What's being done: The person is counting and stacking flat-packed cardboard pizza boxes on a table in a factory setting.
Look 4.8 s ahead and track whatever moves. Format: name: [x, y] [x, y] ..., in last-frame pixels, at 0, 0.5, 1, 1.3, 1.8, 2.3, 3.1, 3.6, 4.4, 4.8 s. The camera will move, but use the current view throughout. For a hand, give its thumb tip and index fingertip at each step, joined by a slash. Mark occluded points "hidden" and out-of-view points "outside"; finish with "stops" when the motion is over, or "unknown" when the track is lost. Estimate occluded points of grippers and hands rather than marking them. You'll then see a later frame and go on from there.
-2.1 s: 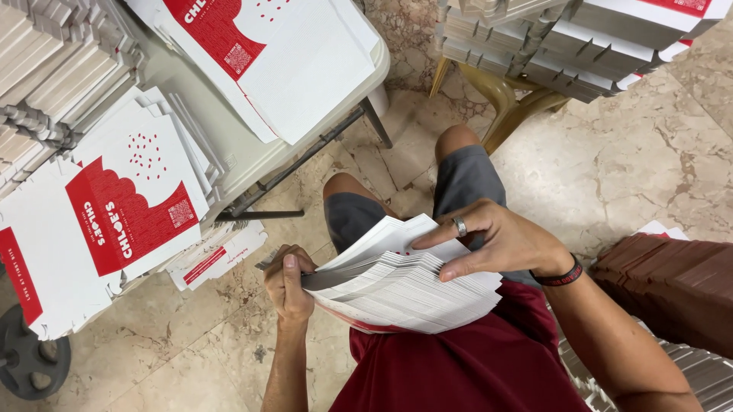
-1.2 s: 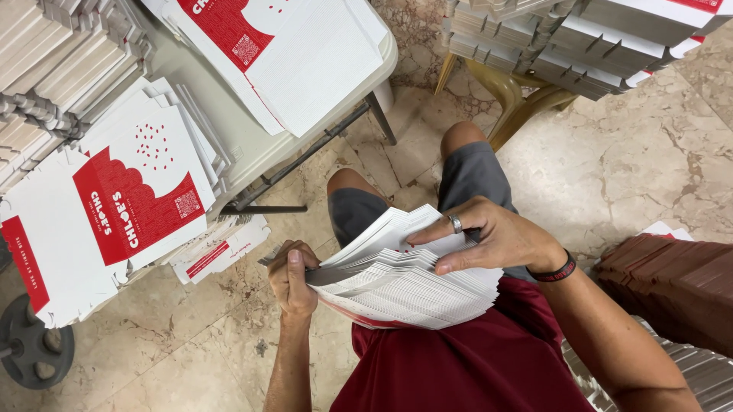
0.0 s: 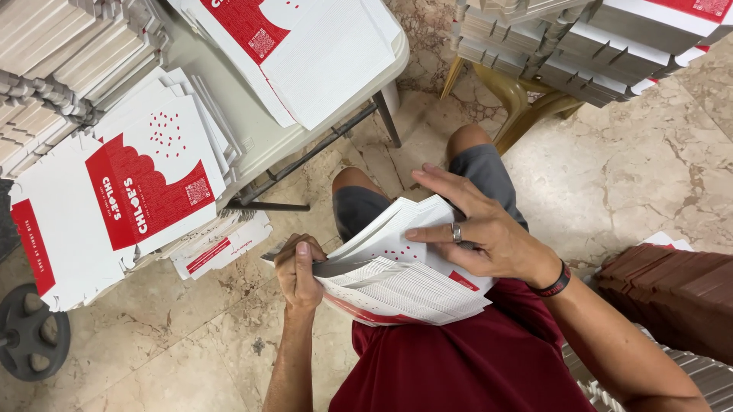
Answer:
bundle of red-and-white flat pizza boxes: [395, 269] [395, 266] [392, 265] [393, 266] [391, 266] [390, 266] [384, 267] stops
right hand: [435, 243]/[412, 238] [429, 272]/[411, 231] [426, 277]/[403, 238] [424, 274]/[404, 237] [419, 278]/[397, 237] [418, 275]/[399, 235] [414, 277]/[392, 241] [413, 277]/[395, 241] [404, 282]/[387, 247] [401, 260]/[393, 246]

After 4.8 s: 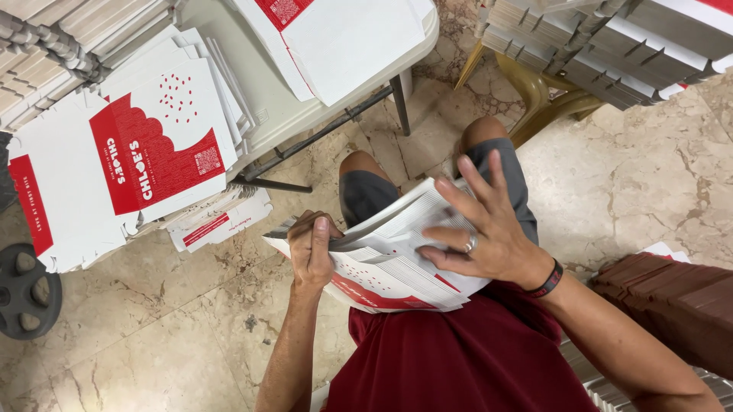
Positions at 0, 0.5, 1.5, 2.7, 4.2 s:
bundle of red-and-white flat pizza boxes: [395, 254] [393, 252] [402, 271] [398, 225] outside
left hand: [321, 221]/[340, 239] [323, 219]/[338, 238] [380, 273]/[385, 221] [154, 148]/[194, 113] outside
right hand: [417, 247]/[413, 233] [412, 269]/[403, 231] [399, 257]/[418, 231] [447, 199]/[473, 190] [431, 12]/outside

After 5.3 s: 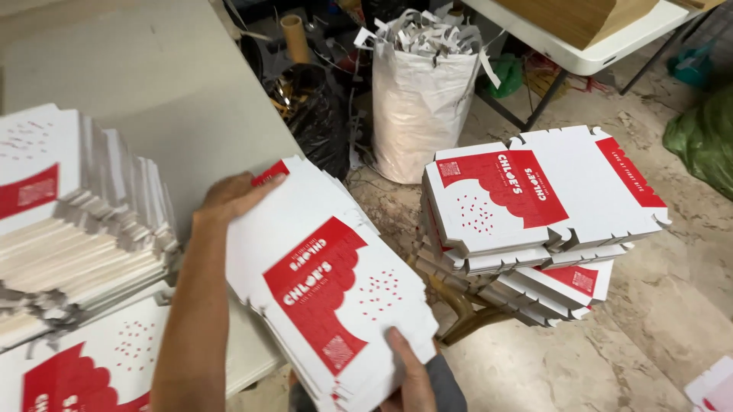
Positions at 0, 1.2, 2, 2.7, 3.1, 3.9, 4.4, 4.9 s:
bundle of red-and-white flat pizza boxes: [326, 286] [308, 272] [305, 261] [310, 253] [303, 258] [290, 264] [298, 262] [301, 261]
stack of red-and-white flat pizza boxes: [338, 280] [306, 209] hidden hidden hidden hidden hidden hidden
left hand: [285, 175]/[251, 180] [199, 311]/[171, 270] [198, 302]/[140, 249] [206, 282]/[163, 239] [201, 287]/[167, 246] [192, 297]/[163, 264] [194, 284]/[166, 248] [193, 288]/[165, 250]
right hand: [392, 328]/[387, 322] [423, 274]/[431, 219] [433, 244]/[451, 185] [431, 272]/[434, 245] [440, 272]/[442, 262] [432, 267]/[427, 274] [440, 272]/[429, 270] [440, 277]/[448, 245]

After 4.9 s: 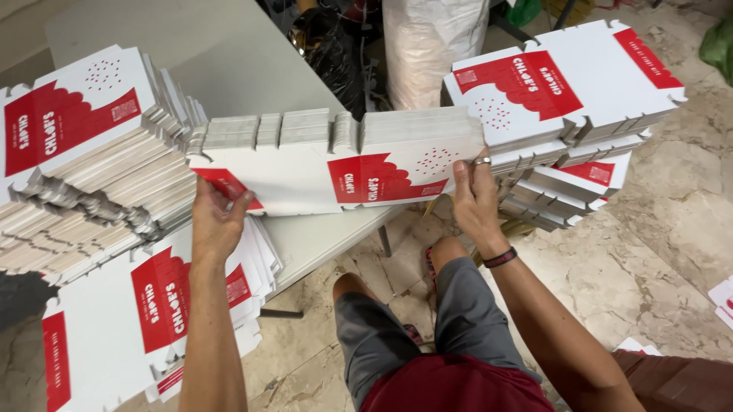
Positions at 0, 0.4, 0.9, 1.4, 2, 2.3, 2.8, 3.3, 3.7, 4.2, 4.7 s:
bundle of red-and-white flat pizza boxes: [338, 164] [369, 160] outside [597, 30] [601, 29] [608, 26] [600, 26] [603, 19] [612, 10] [604, 12] [586, 39]
left hand: [249, 200]/[223, 167] [271, 191]/[258, 190] [462, 66]/[452, 61] [475, 92]/[452, 93] [470, 70]/[459, 94] [471, 43]/[432, 65] outside/[582, 23] outside/[594, 18] outside/[596, 18] outside/[596, 18] outside
right hand: [460, 162]/[466, 135] [514, 159]/[523, 121] outside [644, 27]/[640, 53] [630, 24]/[662, 54] [673, 11]/[675, 37] [660, 110]/[676, 84] [655, 114]/[676, 86] [659, 113]/[678, 88] [663, 109]/[677, 88] [664, 108]/[683, 84]

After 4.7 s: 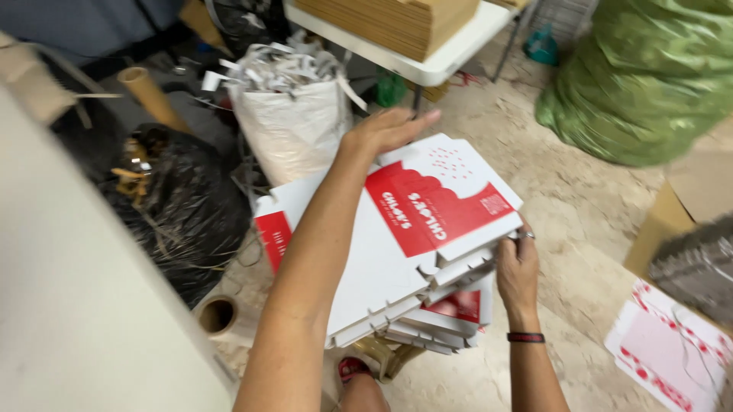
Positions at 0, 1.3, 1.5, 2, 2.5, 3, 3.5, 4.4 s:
bundle of red-and-white flat pizza boxes: [384, 229] outside stops
left hand: [436, 109]/[411, 116] outside outside outside outside unknown
right hand: [507, 237]/[518, 207] outside outside outside outside outside outside outside

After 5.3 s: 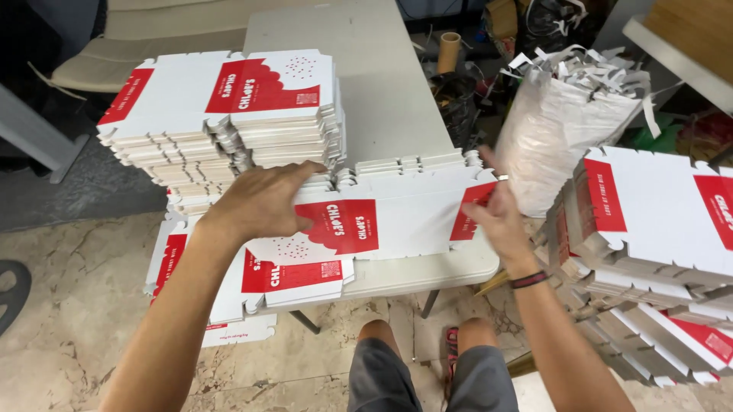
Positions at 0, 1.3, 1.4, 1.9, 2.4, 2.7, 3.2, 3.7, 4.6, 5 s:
bundle of red-and-white flat pizza boxes: [372, 215] [363, 216] [361, 211] [360, 215] [344, 219] [350, 214] [430, 333] [420, 406] outside outside
left hand: [306, 228]/[319, 176] [275, 241]/[247, 210] [277, 240]/[245, 207] [258, 221]/[243, 182] [263, 240]/[246, 204] [268, 246]/[257, 234] [349, 379]/[326, 367] [338, 396]/[346, 378] [397, 362]/[400, 353] [390, 348]/[380, 365]
right hand: [464, 205]/[488, 148] [467, 202]/[467, 189] [466, 200]/[464, 188] [468, 213]/[473, 189] [456, 207]/[467, 182] [449, 196]/[472, 201] [524, 304]/[567, 328] [454, 354]/[470, 310] [406, 396]/[429, 381] [393, 408]/[417, 383]

